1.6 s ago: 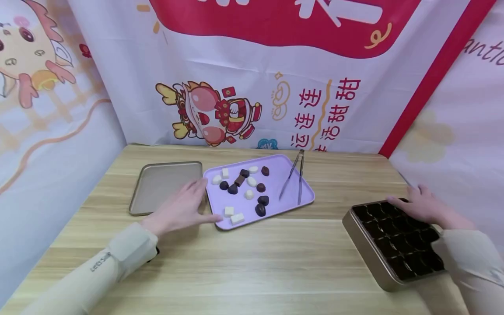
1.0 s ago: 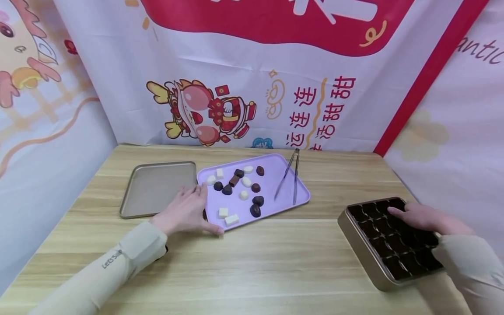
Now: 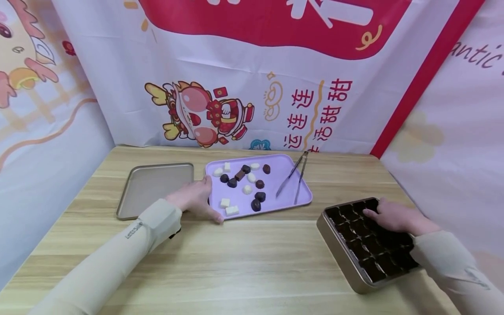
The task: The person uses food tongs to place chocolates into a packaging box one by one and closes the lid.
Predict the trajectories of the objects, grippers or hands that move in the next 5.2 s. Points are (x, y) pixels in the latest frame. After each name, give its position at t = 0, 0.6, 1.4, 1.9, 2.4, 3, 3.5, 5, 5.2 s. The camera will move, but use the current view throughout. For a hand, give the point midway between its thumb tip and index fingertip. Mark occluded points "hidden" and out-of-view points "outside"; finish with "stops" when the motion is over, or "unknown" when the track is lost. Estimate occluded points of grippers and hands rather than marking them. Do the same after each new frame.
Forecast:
purple plastic tray: (257, 185) (264, 181) (267, 179) stops
square tin box with compartments: (370, 241) (351, 243) (308, 248) (280, 243) (260, 244) stops
left hand: (213, 195) (218, 187) (221, 185) (235, 199) (229, 205) stops
right hand: (368, 208) (345, 204) (307, 205) (289, 204) (276, 204) (301, 175) (307, 167) (312, 173) (302, 175)

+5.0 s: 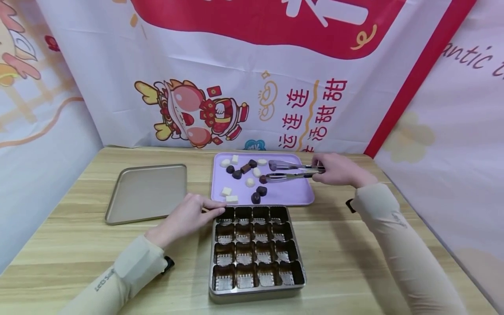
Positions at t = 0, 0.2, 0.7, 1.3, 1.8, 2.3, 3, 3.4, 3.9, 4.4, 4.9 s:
metal food tongs: (299, 171) (296, 171) (290, 185) (289, 192) (285, 196) (281, 193) (281, 187) (280, 181) (268, 202) (262, 209) (262, 210)
dark ridged chocolate: (255, 198) (255, 198) (255, 198) (255, 198) (255, 198) (253, 190) (251, 184) (249, 175) (233, 199) (227, 210) (226, 222)
right hand: (308, 173) (299, 175) (296, 193) (292, 199) (289, 203) (283, 200) (283, 194) (286, 190) (279, 209) (272, 217) (272, 218)

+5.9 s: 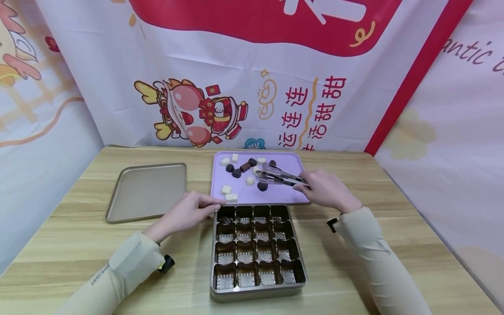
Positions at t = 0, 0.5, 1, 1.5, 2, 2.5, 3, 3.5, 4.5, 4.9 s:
metal food tongs: (288, 179) (288, 183) (287, 185) (287, 186) (287, 185) (287, 185) (287, 184) (286, 181) (278, 207) (281, 178)
dark smooth chocolate: (262, 186) (262, 186) (262, 184) (261, 185) (261, 184) (260, 183) (261, 182) (257, 178) (245, 215) (245, 218)
right hand: (294, 187) (292, 190) (291, 193) (290, 193) (289, 192) (291, 192) (291, 191) (291, 190) (287, 213) (288, 188)

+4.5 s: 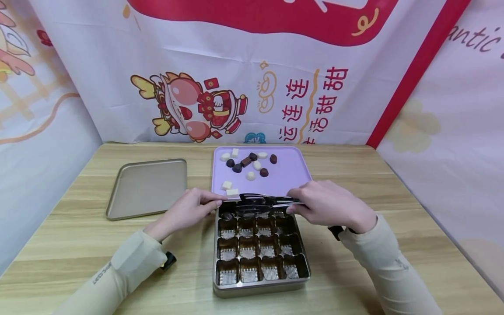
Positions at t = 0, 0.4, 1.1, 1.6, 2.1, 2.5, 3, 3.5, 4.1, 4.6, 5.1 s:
metal food tongs: (280, 203) (282, 173) (289, 174) (287, 176) (291, 179) (295, 176) (300, 172) (300, 177) (300, 197) (300, 202) (304, 174)
round brown chocolate: (264, 172) (264, 172) (264, 172) (263, 172) (266, 177) (268, 173) (269, 169) (266, 176) (264, 198) (265, 209) (264, 215)
right hand: (289, 208) (290, 183) (293, 184) (290, 185) (293, 186) (299, 184) (304, 181) (308, 185) (310, 202) (308, 206) (309, 182)

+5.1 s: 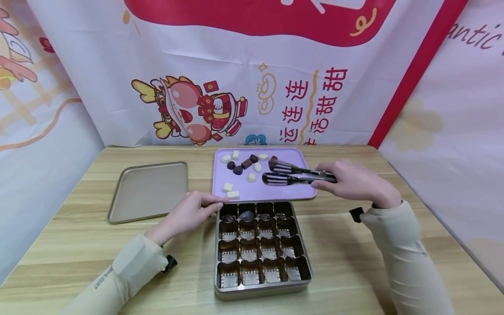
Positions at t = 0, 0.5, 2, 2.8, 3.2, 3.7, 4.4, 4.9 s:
metal food tongs: (304, 175) (299, 165) (299, 161) (305, 164) (308, 166) (314, 170) (319, 180) (328, 215)
oval brown chocolate: (274, 160) (274, 160) (278, 156) (283, 158) (284, 159) (285, 159) (282, 167) (281, 202)
right hand: (309, 183) (300, 172) (293, 167) (299, 167) (303, 171) (309, 175) (317, 187) (320, 216)

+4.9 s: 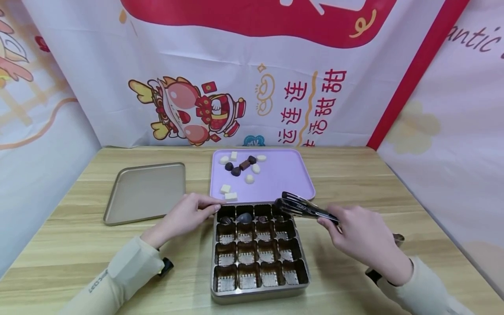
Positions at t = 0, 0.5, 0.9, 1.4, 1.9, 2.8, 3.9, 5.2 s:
metal food tongs: (327, 218) (326, 221) (324, 219) (322, 217) (318, 203) (282, 176) (275, 182) (279, 178)
oval brown chocolate: (280, 205) (280, 212) (280, 216) stops
right hand: (318, 219) (318, 225) (317, 225) (315, 223) (308, 206) (279, 182) (270, 187) (274, 184)

